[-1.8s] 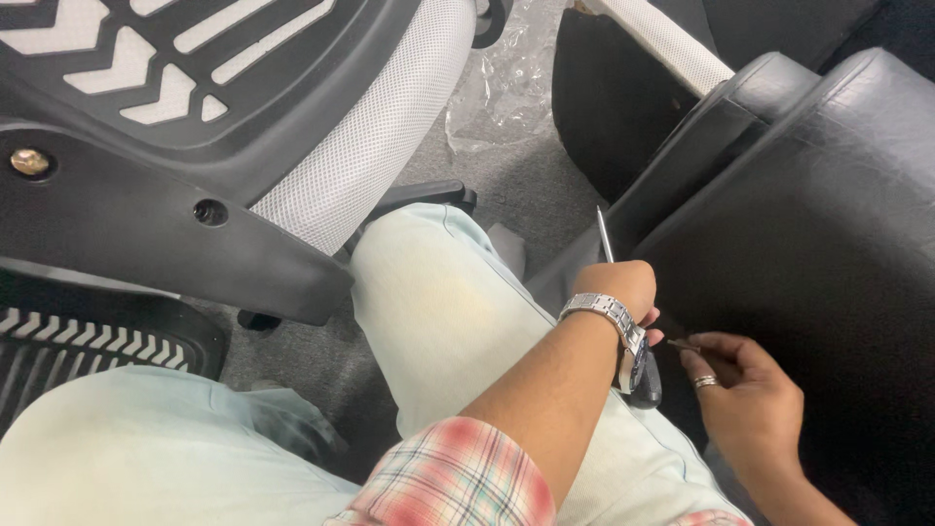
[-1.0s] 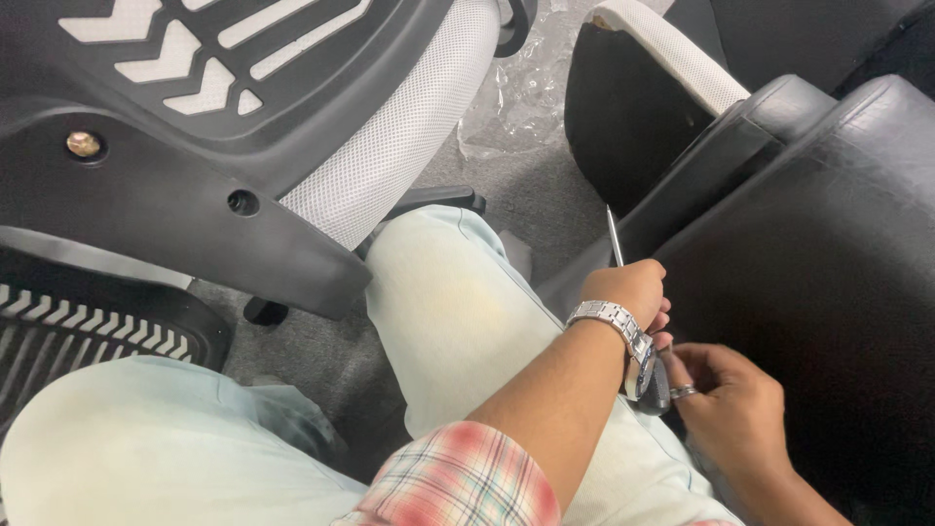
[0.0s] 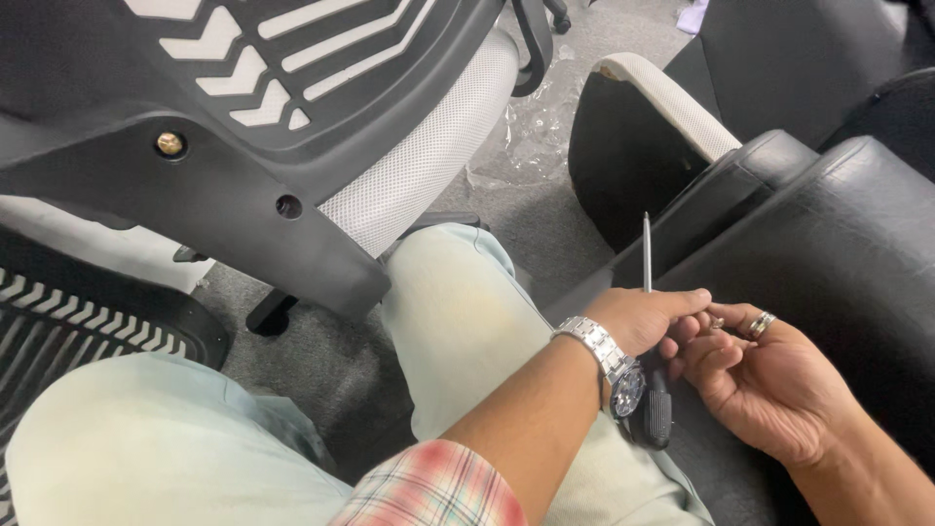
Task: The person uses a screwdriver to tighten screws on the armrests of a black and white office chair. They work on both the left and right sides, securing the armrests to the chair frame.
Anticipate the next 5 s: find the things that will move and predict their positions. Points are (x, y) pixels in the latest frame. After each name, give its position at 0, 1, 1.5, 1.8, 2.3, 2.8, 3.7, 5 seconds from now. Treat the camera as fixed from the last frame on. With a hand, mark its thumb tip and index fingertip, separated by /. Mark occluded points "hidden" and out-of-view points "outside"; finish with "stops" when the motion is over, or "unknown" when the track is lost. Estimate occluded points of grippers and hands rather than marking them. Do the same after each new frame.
black-handled screwdriver: (652, 329) (222, 370) (189, 308) (200, 293) (218, 301) (218, 301) (229, 314) (211, 306)
brass screw: (716, 324) (350, 216) (268, 231) (275, 228) (289, 225) (281, 220) (289, 215) hidden
left hand: (711, 290)/(704, 324) (209, 292)/(260, 298) (147, 250)/(216, 243) (148, 238)/(243, 245) (151, 230)/(261, 244) (202, 240)/(254, 243) (242, 241)/(255, 247) (234, 245)/(254, 251)
right hand: (716, 305)/(701, 316) (373, 227)/(375, 221) (272, 243)/(287, 236) (264, 229)/(288, 227) (276, 234)/(290, 226) (278, 224)/(296, 234) (296, 203)/(309, 231) (252, 212)/(312, 269)

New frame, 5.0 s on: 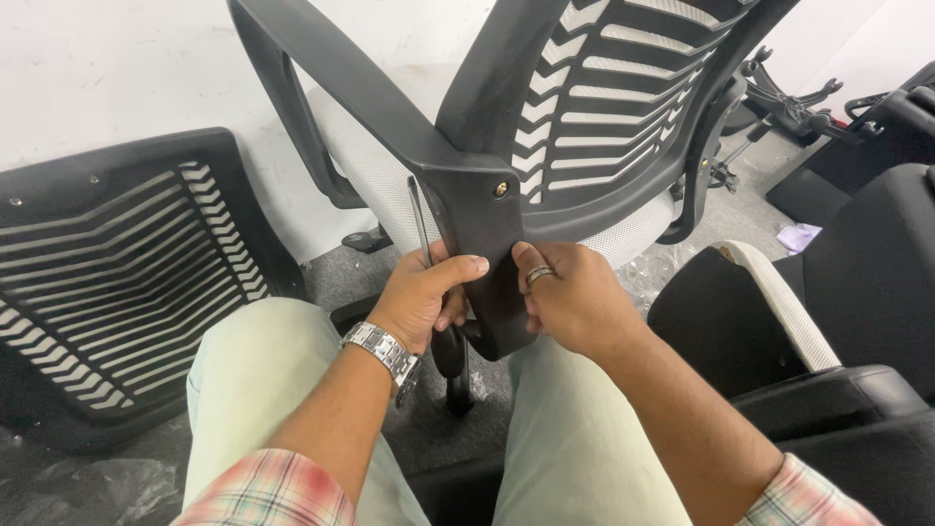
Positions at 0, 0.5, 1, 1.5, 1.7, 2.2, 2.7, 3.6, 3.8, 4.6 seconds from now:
black-handled screwdriver: (435, 292) (438, 346) (496, 367) (620, 341) (624, 328) (620, 330) (620, 328) (617, 324) stops
left hand: (478, 259)/(476, 267) (475, 300)/(485, 312) (474, 324)/(511, 338) (563, 276)/(586, 284) (562, 271)/(578, 282) (560, 271)/(575, 290) (561, 272)/(572, 290) (550, 263)/(564, 275) stops
right hand: (515, 245)/(526, 296) (517, 250)/(524, 295) (541, 426)/(547, 404) (665, 392)/(662, 370) (669, 406)/(684, 367) (688, 378)/(682, 375) (690, 371)/(683, 359) (670, 394)/(689, 379) (686, 366)/(677, 375) (681, 358)/(669, 370)

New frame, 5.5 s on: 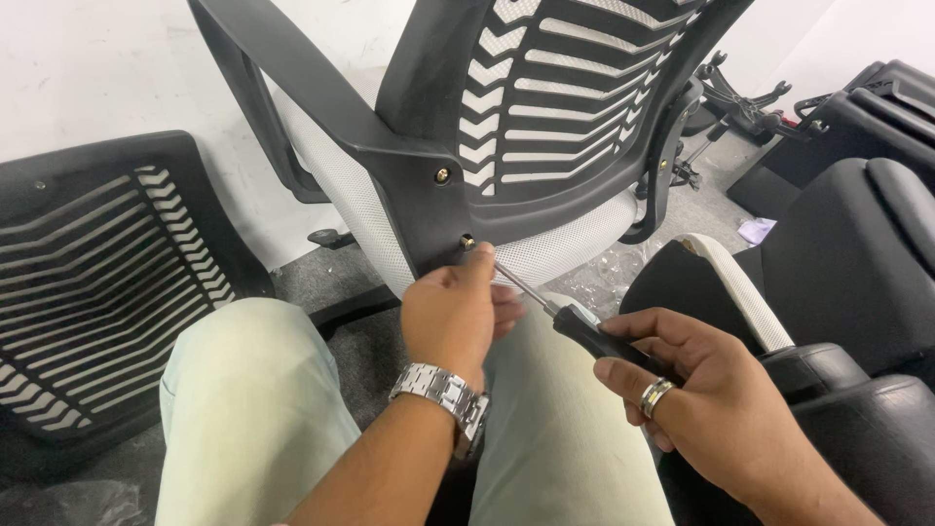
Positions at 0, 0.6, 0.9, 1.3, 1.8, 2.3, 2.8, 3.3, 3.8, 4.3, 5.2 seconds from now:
left hand: (487, 249)/(496, 280) (451, 248)/(426, 226) (461, 257)/(438, 234) (468, 257)/(440, 234) (465, 248)/(446, 233) (465, 252)/(445, 239) stops
right hand: (598, 361)/(611, 346) (611, 349)/(599, 349) (627, 334)/(610, 351) (598, 355)/(603, 347) (609, 339)/(601, 352) (603, 345)/(599, 336) (600, 345)/(616, 363) (602, 329)/(587, 370) (595, 344)/(600, 367) (577, 359)/(598, 368) (581, 356)/(614, 360)

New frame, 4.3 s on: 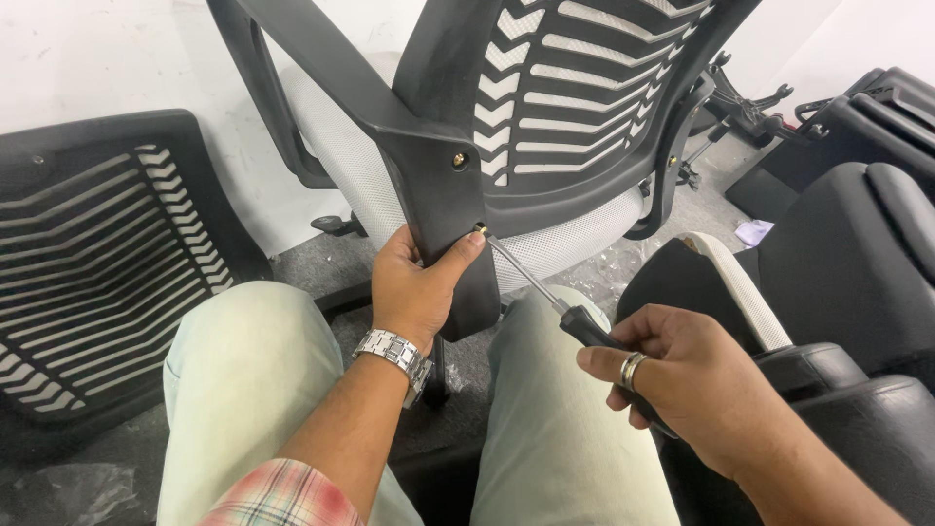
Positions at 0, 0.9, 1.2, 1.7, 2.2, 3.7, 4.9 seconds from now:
right hand: (587, 352)/(606, 362) (592, 348)/(624, 354) (593, 338)/(622, 356) (599, 318)/(579, 363) (589, 352)/(610, 343) (609, 307)/(589, 339) (618, 300)/(578, 333)

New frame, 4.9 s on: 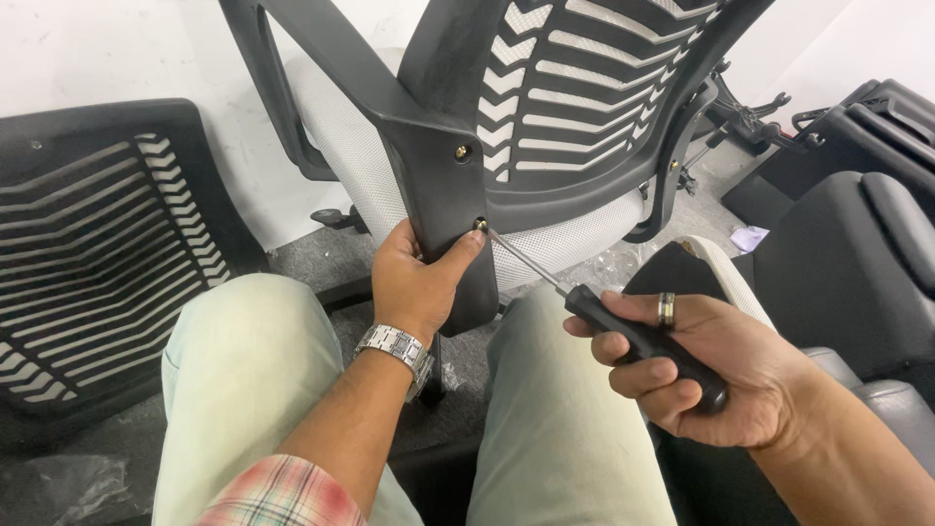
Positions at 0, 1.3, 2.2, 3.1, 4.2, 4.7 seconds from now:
right hand: (620, 298)/(579, 330) (608, 302)/(564, 332) (609, 350)/(614, 315) (613, 337)/(605, 326) (631, 310)/(619, 329) (625, 323)/(623, 342)

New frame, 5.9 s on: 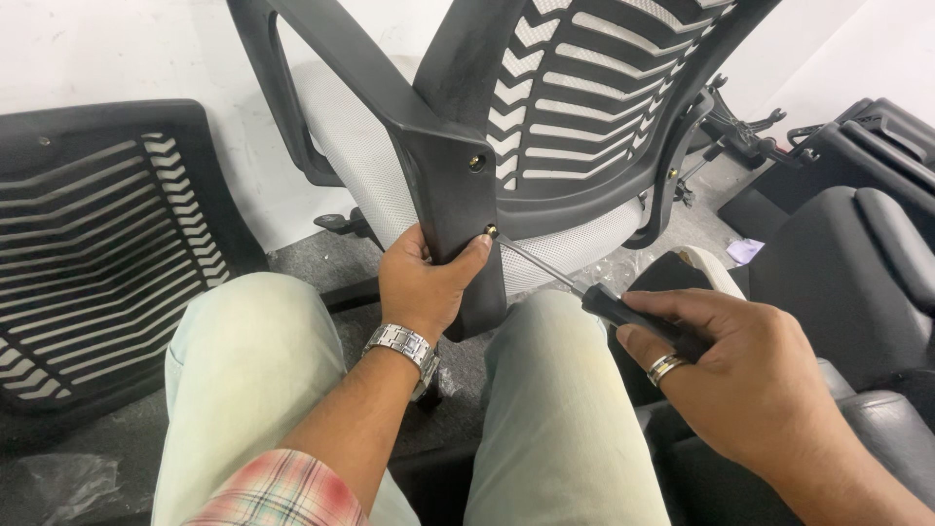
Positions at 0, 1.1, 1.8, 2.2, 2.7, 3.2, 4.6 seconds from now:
right hand: (626, 336)/(636, 313) (648, 324)/(627, 355) (609, 354)/(630, 325) (628, 336)/(631, 298) (627, 327)/(628, 294) (612, 332)/(617, 303) (636, 327)/(609, 329)

